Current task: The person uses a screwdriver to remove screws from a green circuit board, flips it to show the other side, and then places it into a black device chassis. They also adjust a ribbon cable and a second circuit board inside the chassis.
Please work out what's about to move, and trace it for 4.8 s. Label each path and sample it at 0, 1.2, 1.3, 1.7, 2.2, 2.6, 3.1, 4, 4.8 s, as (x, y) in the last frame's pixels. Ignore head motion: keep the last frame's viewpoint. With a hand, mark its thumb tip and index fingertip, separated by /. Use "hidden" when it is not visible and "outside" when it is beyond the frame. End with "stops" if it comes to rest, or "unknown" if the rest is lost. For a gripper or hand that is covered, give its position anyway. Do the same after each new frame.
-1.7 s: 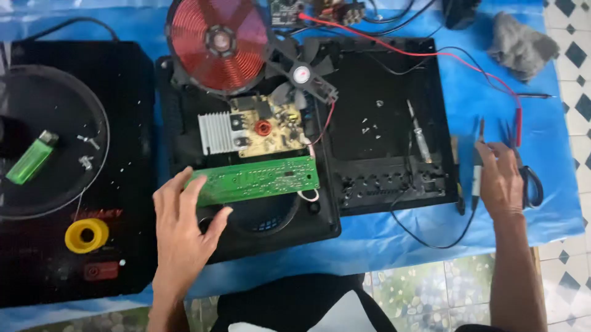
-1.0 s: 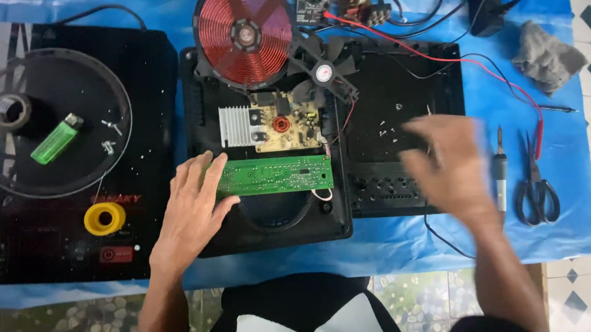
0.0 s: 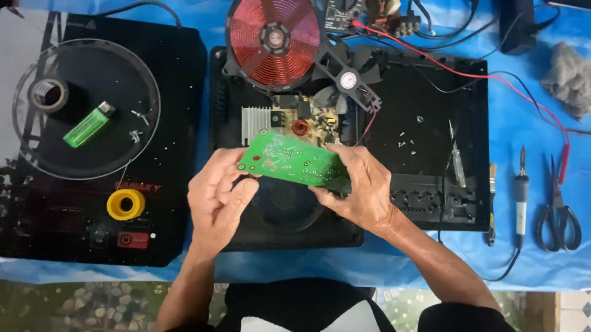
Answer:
long green and tan circuit board: (300, 161) (337, 154) (338, 155) (335, 149) (348, 149) (347, 147) (351, 146) (354, 150) (339, 138)
clear-handled screwdriver: (456, 157) (456, 157) (456, 157) (456, 157) (457, 150) (461, 156) (495, 156) (386, 187) (379, 172)
left hand: (254, 178)/(253, 151) (285, 125)/(318, 120) (287, 127)/(319, 121) (281, 113)/(311, 114) (272, 109)/(313, 111) (273, 111)/(311, 111) (281, 114)/(310, 114) (283, 120)/(316, 119) (266, 107)/(296, 104)
right hand: (313, 182)/(328, 143) (342, 178)/(366, 135) (342, 178)/(366, 136) (340, 177)/(365, 130) (446, 163)/(462, 157) (458, 167)/(464, 161) (505, 164)/(500, 163) (380, 208)/(385, 186) (369, 177)/(373, 167)

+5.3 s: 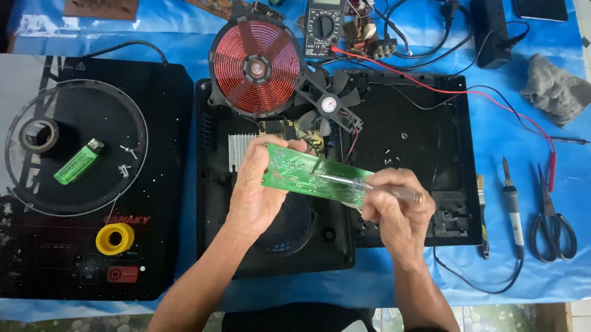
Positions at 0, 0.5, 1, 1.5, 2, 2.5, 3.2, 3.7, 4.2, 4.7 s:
long green and tan circuit board: (321, 177) (322, 175) (319, 171) (318, 172) (312, 171) (311, 174) (310, 185) stops
clear-handled screwdriver: (371, 187) (352, 203) (322, 212) (338, 206) (323, 212) (339, 197) (358, 203) (352, 204) (354, 197) (339, 210)
left hand: (261, 148)/(283, 145) (258, 148)/(288, 141) (259, 155)/(287, 152) (254, 151)/(281, 144) (250, 151)/(282, 149) (244, 148)/(277, 145) (243, 148)/(272, 151) (243, 150)/(275, 156) (233, 151)/(274, 155) (239, 152)/(275, 154)
right hand: (374, 190)/(367, 181) (341, 217)/(346, 206) (326, 223)/(316, 216) (328, 205)/(331, 204) (312, 209)/(314, 210) (329, 197)/(337, 193) (366, 200)/(364, 203) (348, 199)/(353, 200) (357, 194)/(359, 194) (327, 214)/(332, 213)

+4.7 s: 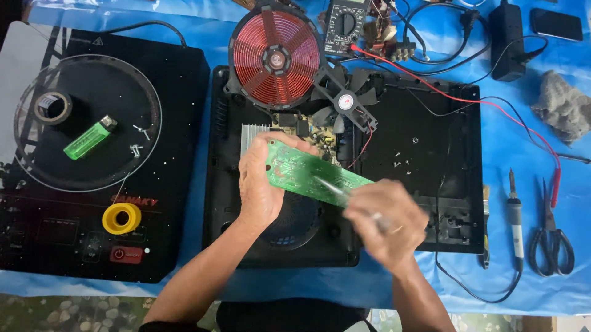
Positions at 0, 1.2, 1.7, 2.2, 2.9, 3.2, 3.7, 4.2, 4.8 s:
long green and tan circuit board: (321, 178) (307, 197) (303, 201) (305, 202) (314, 199) (320, 203) (320, 203) (313, 197) (313, 197)
clear-handled screwdriver: (356, 204) (341, 224) (317, 238) (308, 243) (309, 243) (314, 246) (317, 248) (360, 246) (349, 243)
left hand: (258, 139)/(293, 145) (269, 199)/(272, 169) (268, 222)/(253, 165) (261, 223)/(254, 184) (268, 207)/(271, 184) (271, 202)/(274, 183) (271, 204)/(275, 184) (269, 205)/(270, 180) (267, 206)/(270, 181)
right hand: (341, 207)/(347, 207) (321, 231)/(330, 223) (307, 247)/(310, 236) (297, 258)/(303, 240) (294, 252)/(304, 244) (302, 252)/(309, 246) (308, 258)/(313, 253) (356, 254)/(362, 251) (346, 248)/(351, 249)

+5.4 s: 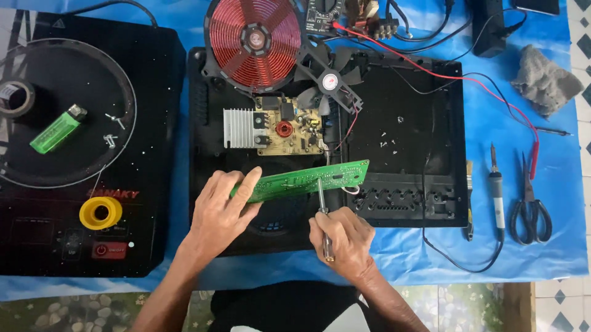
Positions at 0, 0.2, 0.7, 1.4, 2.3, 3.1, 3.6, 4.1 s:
clear-handled screwdriver: (324, 219) (324, 219) (331, 240) (396, 219) (386, 200) (401, 210) (398, 211) (385, 224)
left hand: (255, 191)/(257, 171) (254, 191)/(256, 173) (251, 194)/(252, 165) (253, 196)/(246, 169) (254, 194)/(250, 171) (255, 193)/(245, 164) (256, 196)/(238, 166) (254, 195)/(237, 169)
right hand: (312, 219)/(318, 218) (311, 218)/(318, 219) (328, 248)/(331, 244) (405, 222)/(402, 226) (382, 201)/(387, 201) (403, 209)/(416, 208) (403, 209)/(411, 212) (389, 224)/(396, 231)

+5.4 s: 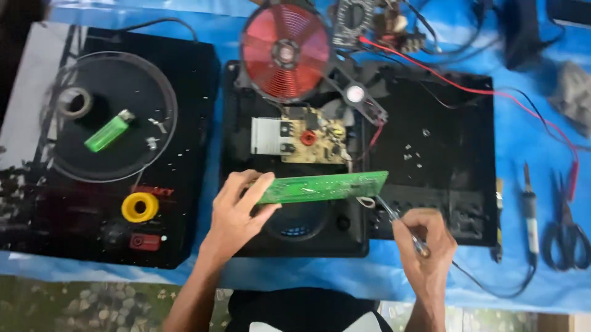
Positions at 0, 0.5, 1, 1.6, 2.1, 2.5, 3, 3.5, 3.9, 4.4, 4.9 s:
long green and tan circuit board: (319, 188) (320, 188) (315, 188) (318, 189) (320, 191) (315, 192) (313, 191) (310, 193) (320, 203) (332, 207) (319, 213)
clear-handled screwdriver: (400, 223) (394, 232) (395, 230) (330, 232) (328, 249) (354, 234) (342, 234) (386, 238) (412, 178) (412, 185) (388, 207)
left hand: (276, 197)/(270, 177) (279, 203)/(268, 171) (282, 205)/(263, 171) (282, 206)/(263, 174) (282, 210)/(266, 180) (280, 218)/(264, 179) (279, 216)/(262, 179) (257, 201)/(260, 180) (258, 203)/(267, 196) (273, 209)/(277, 219) (259, 204)/(260, 217)
right hand: (398, 225)/(405, 228) (380, 234)/(389, 227) (391, 238)/(392, 226) (329, 253)/(337, 237) (330, 251)/(331, 251) (358, 240)/(362, 237) (343, 239)/(345, 240) (384, 249)/(391, 242) (419, 194)/(420, 178) (416, 207)/(420, 193) (382, 221)/(387, 214)

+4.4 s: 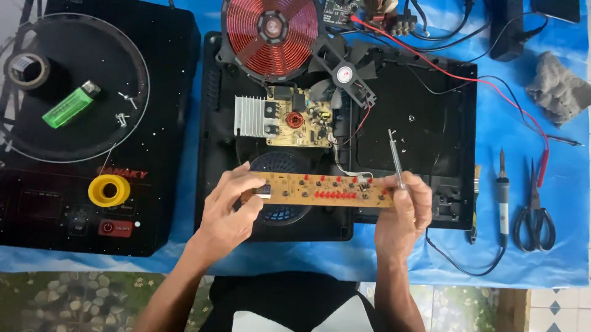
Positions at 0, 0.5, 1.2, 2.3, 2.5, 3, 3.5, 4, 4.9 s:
long green and tan circuit board: (319, 190) (306, 196) (288, 180) (330, 199) (325, 149) (290, 159) (300, 173) (300, 174) (309, 173)
clear-handled screwdriver: (398, 169) (375, 190) (374, 141) hidden hidden (422, 130) (394, 193) (380, 188) (360, 199)
left hand: (257, 192)/(262, 202) (242, 187)/(244, 200) (214, 198)/(213, 194) (335, 217)/(310, 199) (325, 135)/(299, 142) (234, 156)/(230, 152) (247, 180)/(245, 171) (241, 173)/(240, 176) (239, 164)/(248, 171)
right hand: (401, 191)/(406, 176) (368, 204)/(373, 197) (387, 166)/(381, 143) (321, 160)/(312, 146) (348, 147)/(340, 138) (436, 161)/(432, 138) (429, 206)/(401, 188) (390, 211)/(391, 192) (372, 222)/(368, 204)

